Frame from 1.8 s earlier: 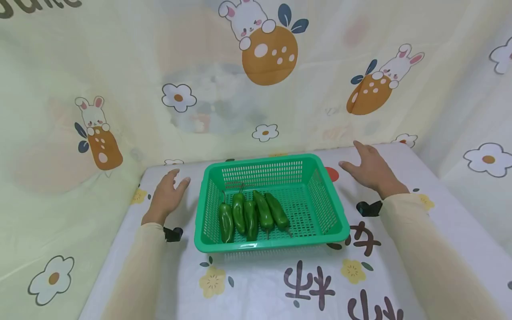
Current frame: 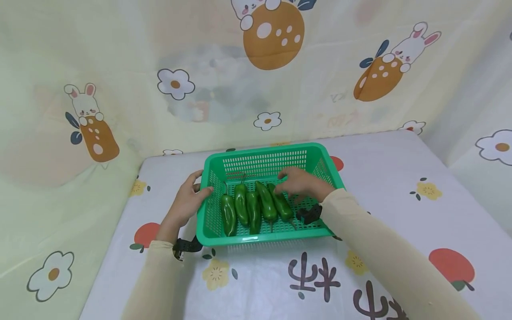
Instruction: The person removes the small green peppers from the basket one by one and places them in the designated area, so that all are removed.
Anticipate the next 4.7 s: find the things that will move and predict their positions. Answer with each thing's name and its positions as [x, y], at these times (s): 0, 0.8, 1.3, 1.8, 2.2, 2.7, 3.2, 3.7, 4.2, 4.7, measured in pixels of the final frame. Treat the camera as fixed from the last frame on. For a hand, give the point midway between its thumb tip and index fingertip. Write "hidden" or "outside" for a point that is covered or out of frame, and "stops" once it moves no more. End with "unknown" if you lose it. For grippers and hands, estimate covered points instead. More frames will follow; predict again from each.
small green pepper: [282, 204] [282, 203] [285, 203] [287, 197] [293, 187] [303, 177] [315, 168] [331, 161] [343, 160] [351, 160]
right hand: [283, 183] [283, 192] [286, 189] [288, 182] [294, 175] [304, 165] [317, 156] [332, 152] [343, 150] [351, 150]

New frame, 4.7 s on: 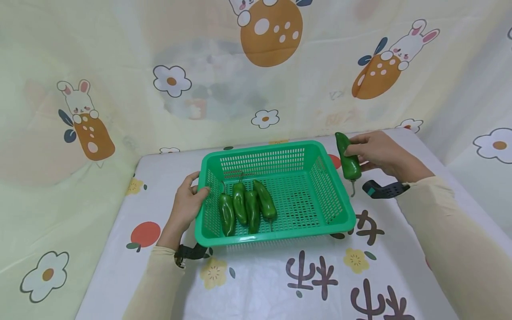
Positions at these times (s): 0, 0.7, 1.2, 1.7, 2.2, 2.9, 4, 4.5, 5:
small green pepper: [349, 158] [352, 161] [353, 165] [352, 170] [352, 175] [350, 181] [352, 181] [349, 176] [349, 176]
right hand: [349, 149] [354, 151] [356, 156] [357, 161] [358, 168] [356, 174] [359, 171] [359, 160] [327, 142]

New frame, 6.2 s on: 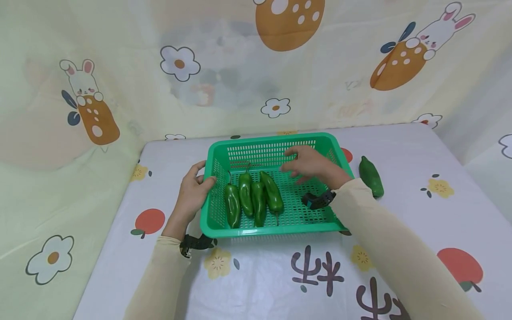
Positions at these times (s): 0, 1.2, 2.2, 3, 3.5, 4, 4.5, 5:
small green pepper: [273, 193] [273, 194] [275, 192] [285, 178] [298, 169] [311, 161] [325, 155] [346, 150]
right hand: [289, 161] [278, 182] [279, 182] [290, 170] [303, 161] [316, 153] [330, 147] [350, 142]

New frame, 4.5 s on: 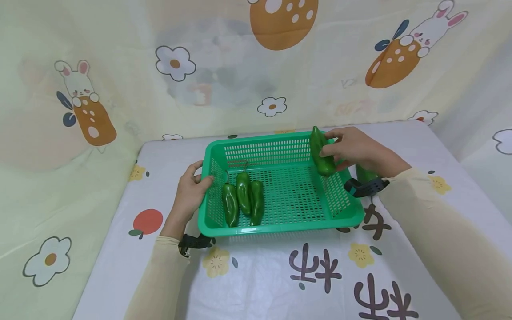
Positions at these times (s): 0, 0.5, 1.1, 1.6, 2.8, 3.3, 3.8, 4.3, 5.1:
small green pepper: [322, 153] [342, 148] [363, 146] [374, 149] [386, 161] [385, 166] [383, 169] stops
right hand: [326, 145] [346, 140] [366, 138] [378, 144] [391, 155] [391, 160] [388, 163] [387, 165] [387, 155]

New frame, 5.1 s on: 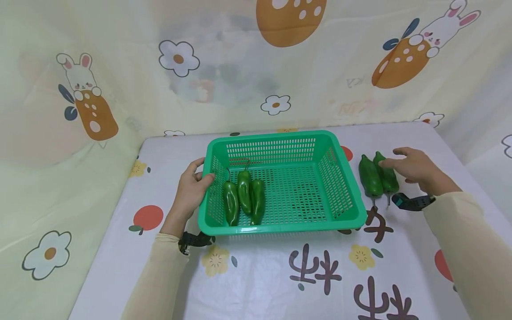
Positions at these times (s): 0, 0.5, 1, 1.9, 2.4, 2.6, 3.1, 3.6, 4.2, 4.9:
small green pepper: [258, 201] [258, 201] [258, 201] [258, 204] [264, 204] [265, 204] [267, 202] [272, 194] [282, 187] [299, 180]
right hand: [392, 157] [360, 135] [294, 149] [264, 179] [264, 184] [264, 186] [266, 184] [272, 175] [281, 169] [297, 161]

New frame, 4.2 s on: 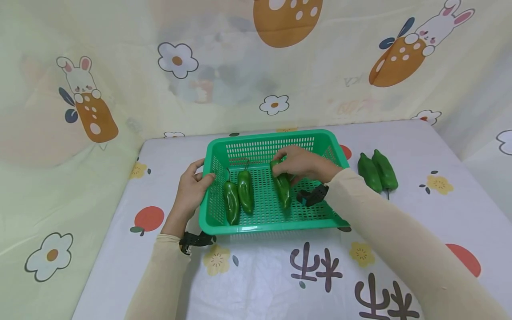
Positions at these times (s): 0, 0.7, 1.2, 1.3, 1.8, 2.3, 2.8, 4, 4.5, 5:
small green pepper: [282, 186] [298, 179] [311, 173] [314, 172] [328, 168] [346, 161] [363, 160] [397, 164] [402, 166] [404, 167]
right hand: [281, 168] [296, 160] [309, 155] [311, 154] [326, 151] [345, 143] [362, 141] [397, 147] [404, 150] [405, 151]

